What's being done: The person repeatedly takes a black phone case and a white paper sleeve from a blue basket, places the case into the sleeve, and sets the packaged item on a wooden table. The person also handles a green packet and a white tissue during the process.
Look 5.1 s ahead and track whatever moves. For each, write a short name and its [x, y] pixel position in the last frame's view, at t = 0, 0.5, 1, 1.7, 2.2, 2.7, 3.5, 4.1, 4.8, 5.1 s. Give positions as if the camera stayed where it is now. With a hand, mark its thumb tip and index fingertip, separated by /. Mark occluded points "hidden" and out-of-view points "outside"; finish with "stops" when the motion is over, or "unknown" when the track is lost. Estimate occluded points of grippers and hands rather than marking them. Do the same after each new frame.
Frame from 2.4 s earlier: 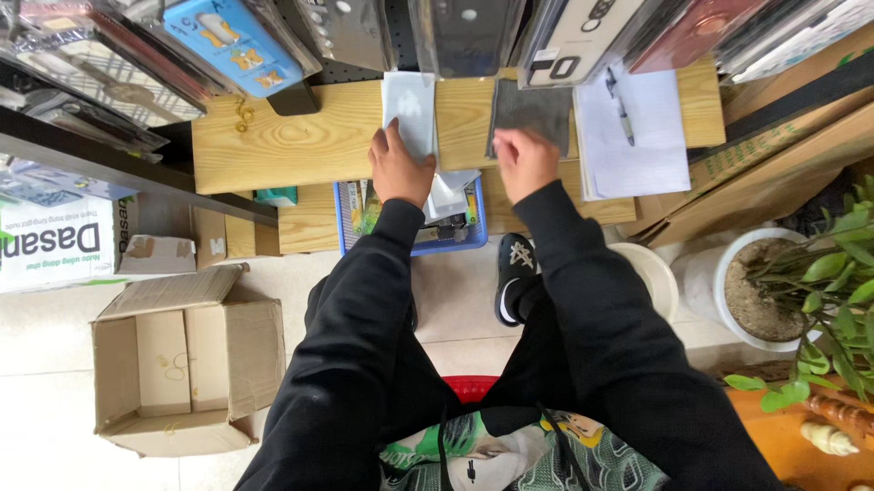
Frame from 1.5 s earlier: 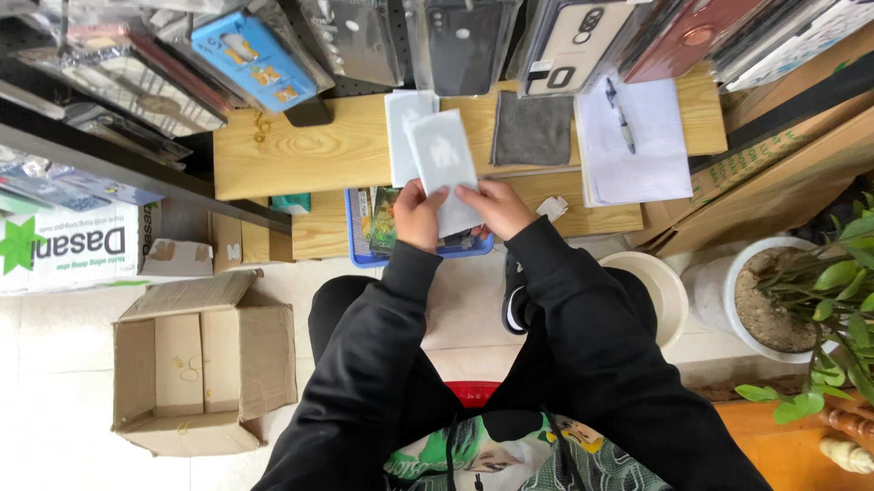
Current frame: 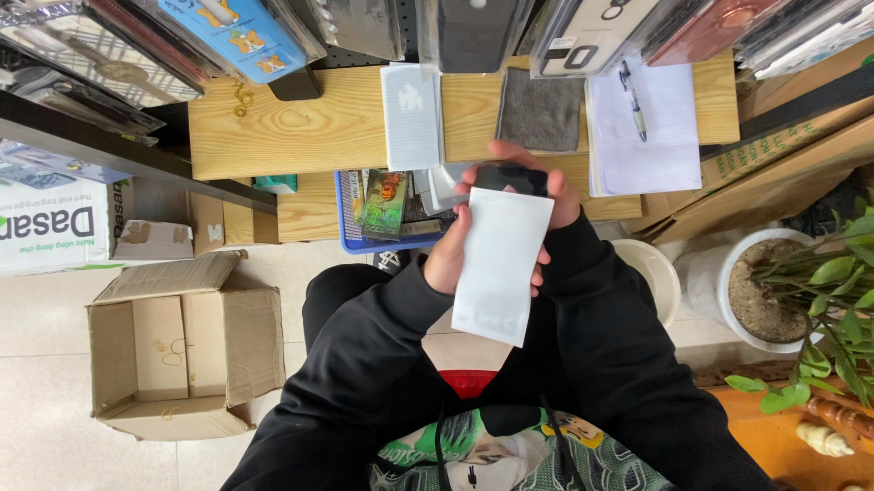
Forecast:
white paper sleeve: [500, 266] [497, 276] [473, 234] [443, 216] [389, 184] [438, 213] [404, 186] [450, 224] [448, 207] [421, 191]
black screen protector with gorilla logo: [511, 183] [535, 178] [473, 232] [452, 214] [403, 183] [442, 214] [415, 195] [453, 232] [452, 221] [435, 207]
left hand: [459, 215]/[542, 223] [475, 214]/[547, 239] [441, 190]/[509, 215] [411, 173]/[451, 167] [355, 151]/[424, 141] [409, 165]/[464, 161] [360, 151]/[439, 149] [439, 187]/[472, 182] [417, 180]/[457, 176] [397, 160]/[426, 150]
right hand: [564, 184]/[494, 148] [594, 119]/[547, 108] [518, 176]/[476, 159] [463, 246]/[438, 182] [415, 320]/[383, 275] [447, 268]/[417, 220] [419, 322]/[387, 278] [460, 255]/[434, 206] [483, 224]/[485, 143] [468, 253]/[458, 172]

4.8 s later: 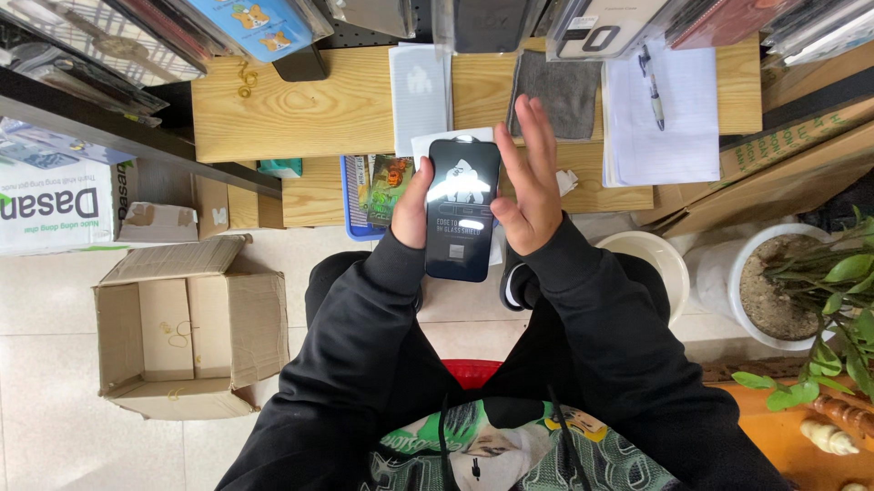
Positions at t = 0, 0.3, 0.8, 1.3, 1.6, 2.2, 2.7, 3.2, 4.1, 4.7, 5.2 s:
white paper sleeve: [456, 196] [429, 178] [416, 168] [389, 164] [397, 168] [411, 182] [457, 216] [465, 198] [429, 180] [436, 180] [438, 185]
black screen protector with gorilla logo: [460, 210] [443, 196] [419, 185] [389, 161] [399, 163] [427, 176] [480, 217] [484, 214] [528, 204] [521, 197] [499, 194]
left hand: [425, 168]/[466, 163] [405, 146]/[434, 136] [370, 138]/[440, 128] [331, 134]/[353, 96] [339, 135]/[366, 99] [386, 137]/[408, 108] [452, 169]/[479, 138] [503, 223]/[471, 130] [452, 172]/[425, 121] [459, 171]/[435, 125] [462, 173]/[437, 134]
right hand: [493, 214]/[497, 130] [477, 245]/[468, 160] [476, 261]/[447, 189] [475, 266]/[448, 206] [472, 270]/[450, 214] [456, 300]/[421, 258] [496, 232]/[459, 188] [503, 202]/[483, 147] [591, 178]/[510, 140] [578, 141]/[518, 111] [505, 175]/[513, 129]

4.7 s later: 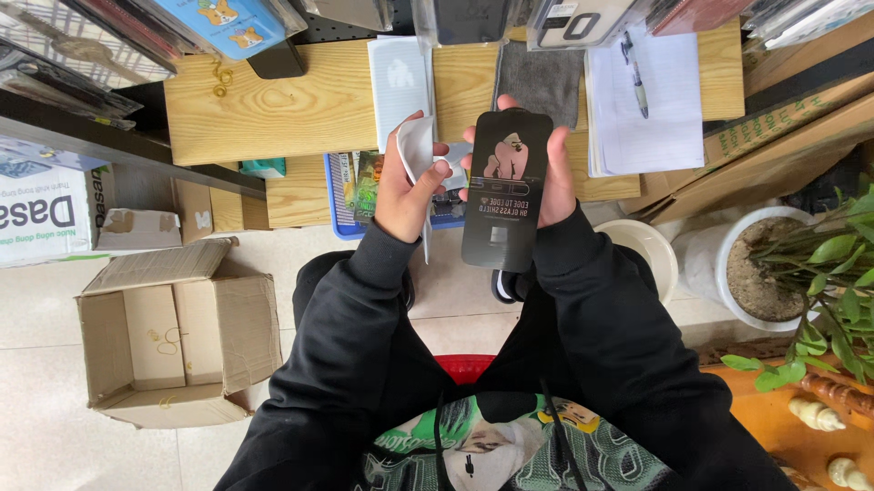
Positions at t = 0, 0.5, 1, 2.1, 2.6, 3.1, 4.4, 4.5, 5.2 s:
white paper sleeve: [421, 177] [423, 181] [426, 177] [433, 168] [429, 161] [430, 167] [446, 185] [446, 186] [456, 196]
black screen protector with gorilla logo: [507, 191] [485, 189] [502, 176] [525, 182] [511, 195] [517, 195] [550, 145] [548, 148] [531, 154]
left hand: [443, 167]/[417, 121] [446, 169]/[419, 130] [437, 159]/[429, 124] [432, 163]/[440, 160] [445, 166]/[450, 171] [447, 171]/[453, 173] [466, 184]/[469, 180] [465, 184]/[470, 180] [468, 193]/[476, 195]
right hand: [562, 133]/[501, 104] [489, 170]/[497, 123] [553, 129]/[503, 107] [572, 179]/[530, 117] [518, 202]/[494, 142] [527, 185]/[502, 135] [628, 110]/[593, 111] [621, 107]/[587, 111] [581, 109]/[593, 115]

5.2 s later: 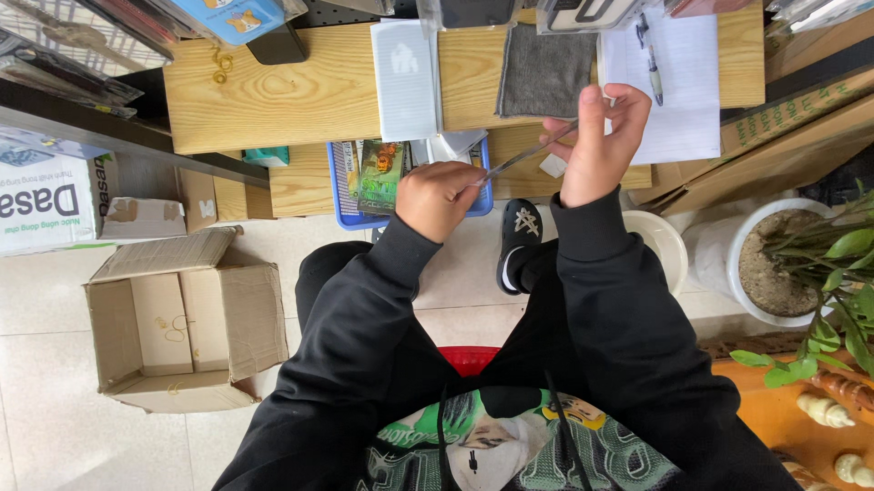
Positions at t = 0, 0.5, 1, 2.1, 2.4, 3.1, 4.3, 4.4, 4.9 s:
white paper sleeve: [462, 187] [469, 182] [470, 217] [456, 205] [462, 200] [464, 138] [449, 119] [446, 122] [461, 126]
black screen protector with gorilla logo: [541, 145] [532, 138] [495, 149] hidden hidden hidden hidden hidden hidden
left hand: [475, 184]/[483, 186] [480, 185]/[483, 185] [483, 178]/[463, 199] [446, 151]/[445, 151] [481, 182]/[472, 164] [431, 155]/[409, 129] [413, 129]/[408, 115] [409, 130]/[385, 94] [455, 147]/[408, 104]
right hand: [595, 97]/[606, 104] [549, 112]/[588, 85] [520, 127]/[517, 97] [476, 180]/[472, 156] [481, 171]/[482, 147] [486, 145]/[505, 135] [485, 138]/[534, 70] [467, 170]/[510, 79] [473, 140]/[508, 124]

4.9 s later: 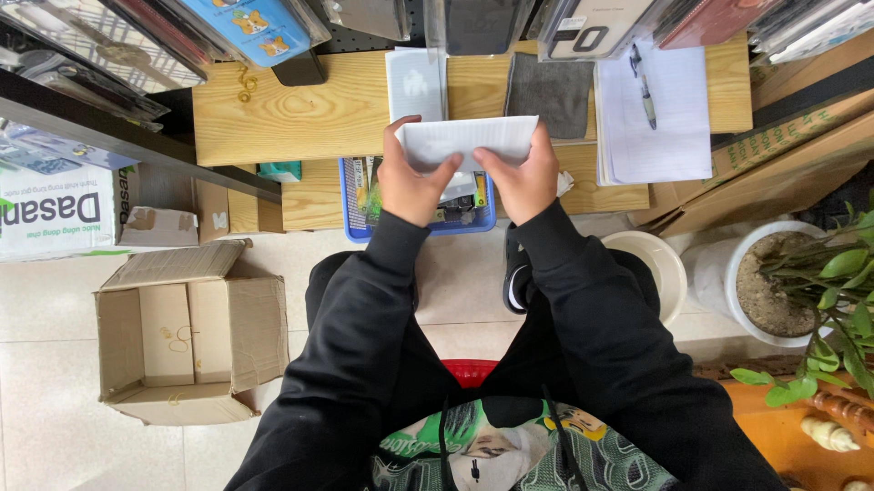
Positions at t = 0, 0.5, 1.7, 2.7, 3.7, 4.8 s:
white paper sleeve: [467, 143] [467, 143] [469, 112] [462, 102] [466, 95] [466, 95]
white paper sleeve: [417, 90] [417, 90] [414, 110] [395, 114] [419, 150] [441, 203]
stack of white paper sleeves: [418, 90] [418, 90] [414, 111] [396, 110] [389, 93] [389, 93]
left hand: [460, 163]/[418, 122] [451, 156]/[418, 135] [416, 144]/[398, 155] [397, 153]/[389, 155] [427, 168]/[423, 159] [412, 152]/[495, 176]
right hand: [477, 157]/[510, 142] [479, 149]/[509, 140] [469, 156]/[473, 134] [429, 170]/[426, 135] [442, 171]/[442, 176] [514, 156]/[474, 128]

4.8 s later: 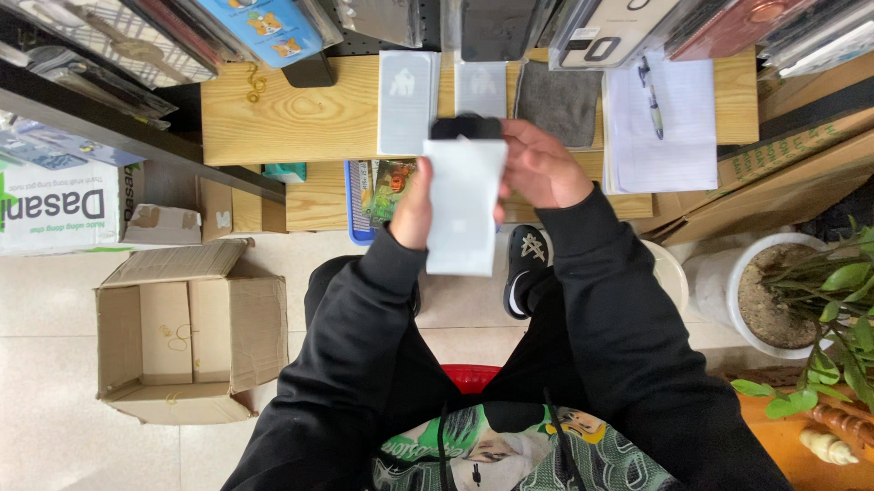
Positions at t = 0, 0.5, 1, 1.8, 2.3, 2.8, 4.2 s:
white paper sleeve: [463, 207] [511, 258] [496, 245] [457, 205] [427, 183] [401, 172] [423, 181]
black screen protector with gorilla logo: [466, 130] [555, 135] [499, 194] [460, 202] [433, 186] [410, 173] [428, 181]
left hand: [423, 154]/[504, 180] [492, 218]/[559, 234] [458, 177]/[541, 207] [420, 147]/[489, 152] [384, 138]/[440, 127] [359, 130]/[429, 122] [379, 136]/[453, 131]
right hand: [524, 161]/[484, 132] [624, 100]/[564, 79] [554, 126]/[502, 108] [479, 193]/[475, 128] [447, 253]/[417, 196] [432, 292]/[398, 245] [430, 287]/[397, 245]

